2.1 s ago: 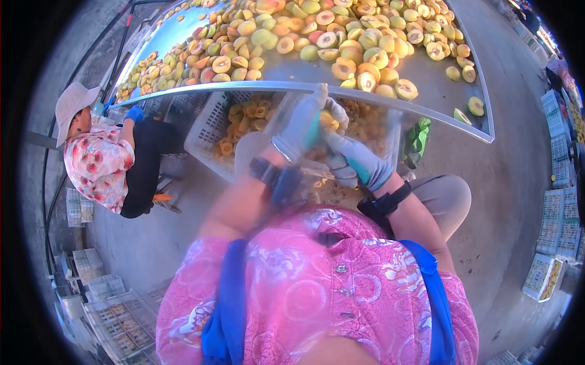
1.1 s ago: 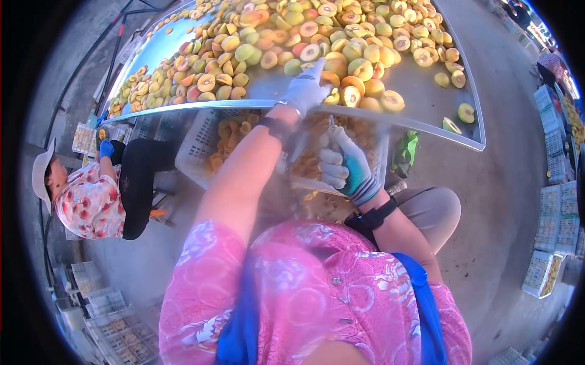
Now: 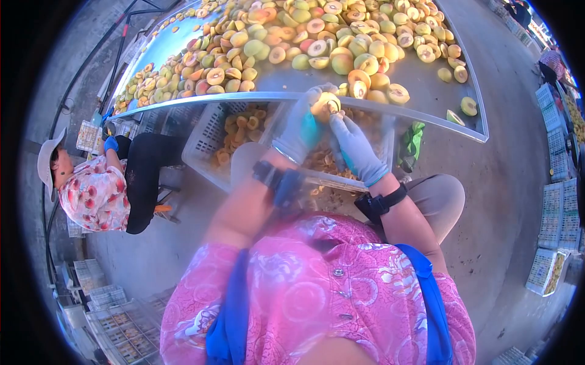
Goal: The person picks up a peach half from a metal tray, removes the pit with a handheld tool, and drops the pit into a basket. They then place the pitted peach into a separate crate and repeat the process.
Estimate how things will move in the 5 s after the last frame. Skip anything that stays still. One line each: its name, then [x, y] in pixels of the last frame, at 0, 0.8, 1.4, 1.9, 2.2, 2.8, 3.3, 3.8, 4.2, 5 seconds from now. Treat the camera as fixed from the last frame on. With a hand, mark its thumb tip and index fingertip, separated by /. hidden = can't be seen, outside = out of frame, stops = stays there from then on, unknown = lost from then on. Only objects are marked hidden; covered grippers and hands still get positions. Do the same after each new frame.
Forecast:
metal pitting tool: [335, 111] [328, 120] [331, 127] [333, 132] [344, 122] [370, 112] [333, 115] [329, 122] stops
yellow peach half: [324, 106] [325, 112] [324, 129] [270, 107] hidden hidden hidden hidden hidden hidden
yellow peach half: [343, 89] [343, 89] [343, 89] [343, 89] [343, 89] [337, 85] [317, 106] [323, 117] stops
left hand: [315, 90]/[330, 90] [311, 87]/[335, 102] [324, 98]/[333, 127] [253, 89]/[273, 91] [296, 82]/[293, 69] [339, 89]/[337, 78] [311, 94]/[324, 90] [311, 101]/[331, 103] [307, 99]/[328, 109] [304, 99]/[327, 108]
right hand: [334, 118]/[325, 123] [329, 127]/[319, 138] [326, 136]/[318, 154] [339, 133]/[333, 151] [352, 125]/[341, 132] [380, 109]/[363, 119] [335, 121]/[327, 131] [328, 129]/[321, 133] [327, 136]/[321, 142] [329, 134]/[318, 137]

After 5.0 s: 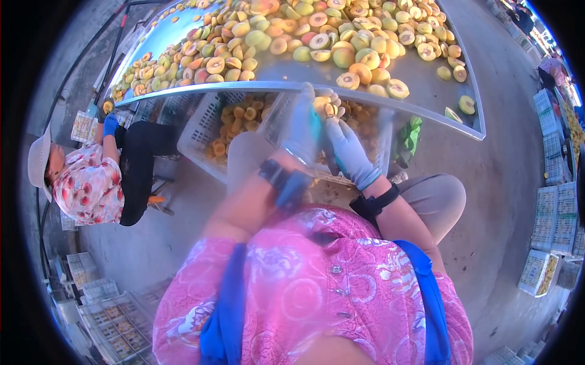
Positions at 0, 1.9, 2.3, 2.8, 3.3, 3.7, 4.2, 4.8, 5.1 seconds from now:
metal pitting tool: [331, 114] hidden hidden hidden [243, 99] [295, 106] [349, 123] [372, 110] [357, 107]
yellow peach half: [325, 106] [264, 58] [267, 55] [244, 59] [174, 111] hidden hidden hidden hidden
yellow peach half: [347, 81] [347, 81] [347, 81] [347, 81] [347, 81] [347, 81] [347, 81] [356, 79] [328, 73]
left hand: [306, 87]/[328, 97] [274, 67]/[273, 60] [274, 68]/[276, 60] [266, 62]/[263, 54] [184, 100]/[188, 93] [228, 88]/[228, 78] [322, 85]/[318, 76] [359, 81]/[349, 66] [316, 60]/[326, 63]
right hand: [330, 121]/[319, 125] [320, 102]/[321, 92] [331, 77]/[333, 67] [323, 119]/[323, 114] [235, 106]/[235, 101] [283, 124]/[289, 113] [339, 144]/[343, 128] [361, 122]/[365, 120] [358, 113]/[357, 109]

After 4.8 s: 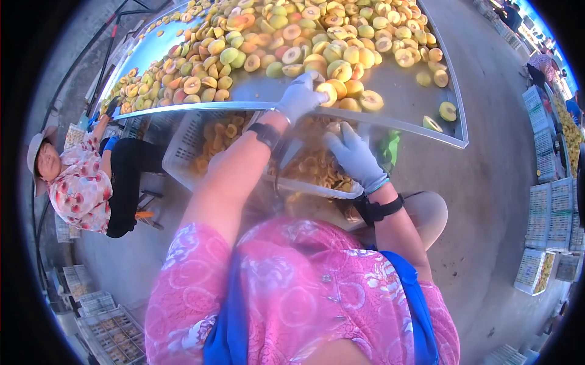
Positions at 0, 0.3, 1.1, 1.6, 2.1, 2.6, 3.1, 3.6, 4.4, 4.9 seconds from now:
metal pitting tool: [340, 127] [323, 125] [313, 127] [306, 134] [298, 141] [297, 146] [295, 152] [323, 138] [330, 118] [319, 128]
yellow peach half: [325, 94] [295, 91] [308, 120] [306, 126] [300, 130] [304, 143] [255, 123] hidden hidden hidden
orange peach half: [336, 89] [336, 89] [336, 89] [336, 89] [336, 89] [336, 89] [336, 89] [331, 88] [313, 107] [313, 118]
left hand: [328, 96]/[319, 81] [281, 80]/[293, 80] [292, 107]/[310, 107] [285, 105]/[309, 115] [283, 104]/[307, 119] [303, 112]/[312, 145] [237, 107]/[256, 106] [329, 91]/[317, 59] [304, 92]/[323, 97] [302, 105]/[320, 107]
right hand: [327, 140]/[333, 137] [324, 132]/[324, 127] [313, 135]/[310, 139] [306, 145]/[301, 154] [303, 147]/[291, 158] [304, 159]/[297, 175] [303, 151]/[297, 172] [325, 136]/[309, 147] [327, 126]/[320, 126] [317, 133]/[311, 128]

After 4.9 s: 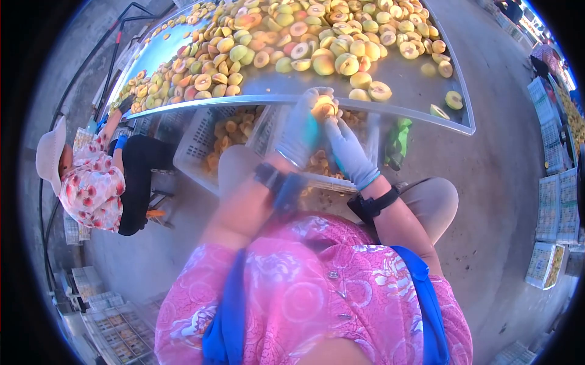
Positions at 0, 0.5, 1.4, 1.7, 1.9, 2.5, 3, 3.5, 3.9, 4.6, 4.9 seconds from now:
metal pitting tool: [330, 115] [324, 120] [324, 115] [325, 114] [332, 113] [331, 103] [328, 102] [324, 104] [321, 109] [309, 130] [304, 140]
orange peach half: [324, 108] [323, 109] [230, 102] hidden hidden hidden hidden hidden hidden hidden hidden
yellow-green peach half: [323, 64] [323, 64] [323, 64] [323, 64] [327, 61] [316, 79] [320, 96] [322, 98] [321, 101] [299, 134] [302, 129]
left hand: [313, 94]/[330, 96] [312, 86]/[328, 99] [221, 86]/[229, 87] [316, 75]/[304, 54] [336, 73]/[327, 53] [309, 74]/[322, 70] [311, 82]/[324, 82] [313, 89]/[325, 85] [310, 83]/[326, 91] [295, 110]/[307, 135] [290, 98]/[313, 121]
right hand: [329, 119]/[322, 117] [325, 124]/[314, 134] [335, 120]/[322, 129] [334, 113]/[322, 122] [341, 112]/[329, 119] [337, 104]/[327, 116] [330, 108]/[321, 118] [328, 110]/[315, 119] [326, 111]/[314, 125] [304, 145]/[298, 163] [311, 141]/[304, 157]

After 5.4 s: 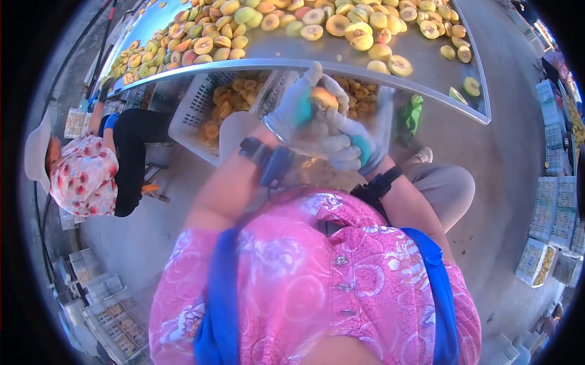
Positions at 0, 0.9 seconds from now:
metal pitting tool: [324, 113] [308, 132]
yellow-green peach half: [324, 99] [287, 86]
left hand: [312, 64]/[338, 86] [256, 66]/[285, 65]
right hand: [333, 112]/[324, 132] [330, 125]/[320, 153]

